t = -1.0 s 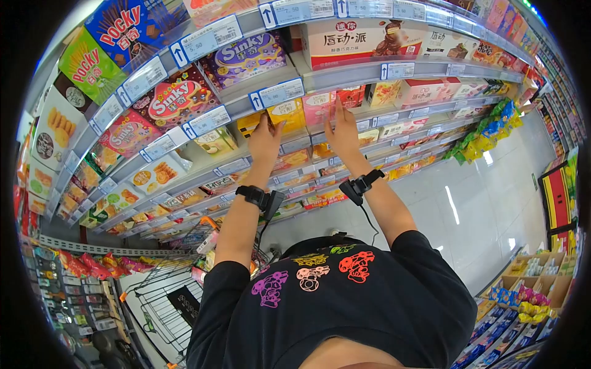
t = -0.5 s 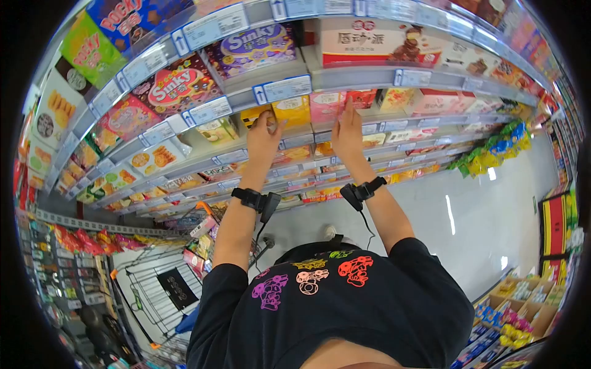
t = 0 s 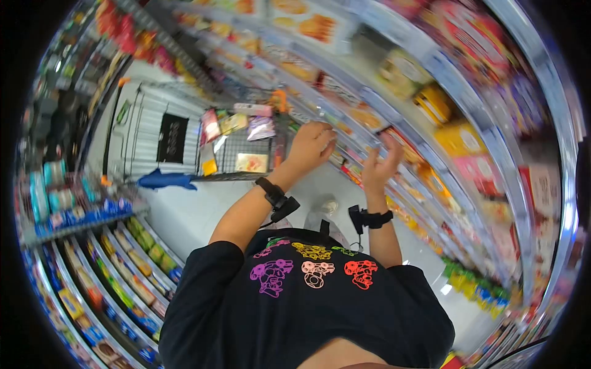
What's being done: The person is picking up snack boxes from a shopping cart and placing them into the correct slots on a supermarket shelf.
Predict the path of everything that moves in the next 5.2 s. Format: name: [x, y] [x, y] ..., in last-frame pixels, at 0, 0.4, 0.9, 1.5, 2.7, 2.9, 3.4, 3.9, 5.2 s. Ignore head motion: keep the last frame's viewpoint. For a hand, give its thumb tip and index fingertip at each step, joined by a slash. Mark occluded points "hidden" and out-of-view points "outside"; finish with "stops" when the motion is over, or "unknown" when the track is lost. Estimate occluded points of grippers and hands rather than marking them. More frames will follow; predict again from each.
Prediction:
cream-colored Pocky box: [251, 163] [251, 163] [256, 164] [248, 155] [270, 246] [279, 275] [257, 305] [258, 295] [324, 226]
left hand: [332, 141]/[334, 133] [217, 140]/[218, 143] [239, 154]/[237, 162] [237, 149]/[235, 149] [248, 238]/[228, 166] [260, 275]/[246, 195] [234, 335]/[210, 251] [248, 329]/[204, 243] [298, 218]/[326, 159]
right hand: [379, 147]/[385, 136] [232, 141]/[231, 138] [257, 148]/[264, 155] [254, 148]/[256, 151] [289, 276]/[306, 283] [289, 294]/[306, 306] [276, 297]/[289, 313] [277, 289]/[289, 306] [288, 267]/[278, 277]

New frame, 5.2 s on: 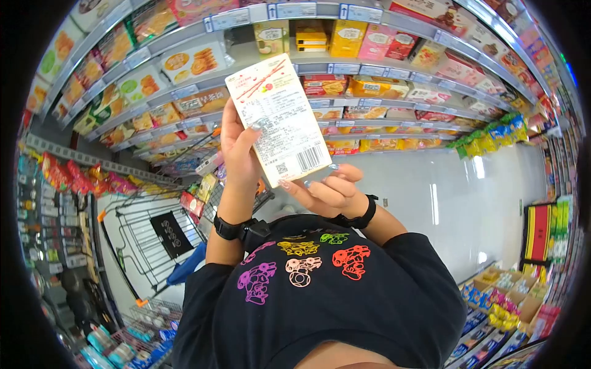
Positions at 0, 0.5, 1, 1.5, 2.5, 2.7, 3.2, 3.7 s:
cream-colored Pocky box: [279, 120] [305, 126] [332, 112] [436, 106] [428, 69] [435, 70] [440, 64] [438, 58]
left hand: [259, 128]/[249, 90] [290, 118]/[314, 119] [316, 103]/[332, 107] [420, 90]/[432, 97] [431, 66]/[425, 56] [431, 68]/[433, 53] [426, 63]/[428, 52] [429, 60]/[424, 51]
right hand: [293, 184]/[286, 185] [293, 154]/[305, 140] [326, 132]/[336, 101] [437, 135]/[452, 118] [436, 84]/[437, 76] [438, 78]/[440, 69] [447, 71]/[449, 59] [446, 68]/[450, 58]

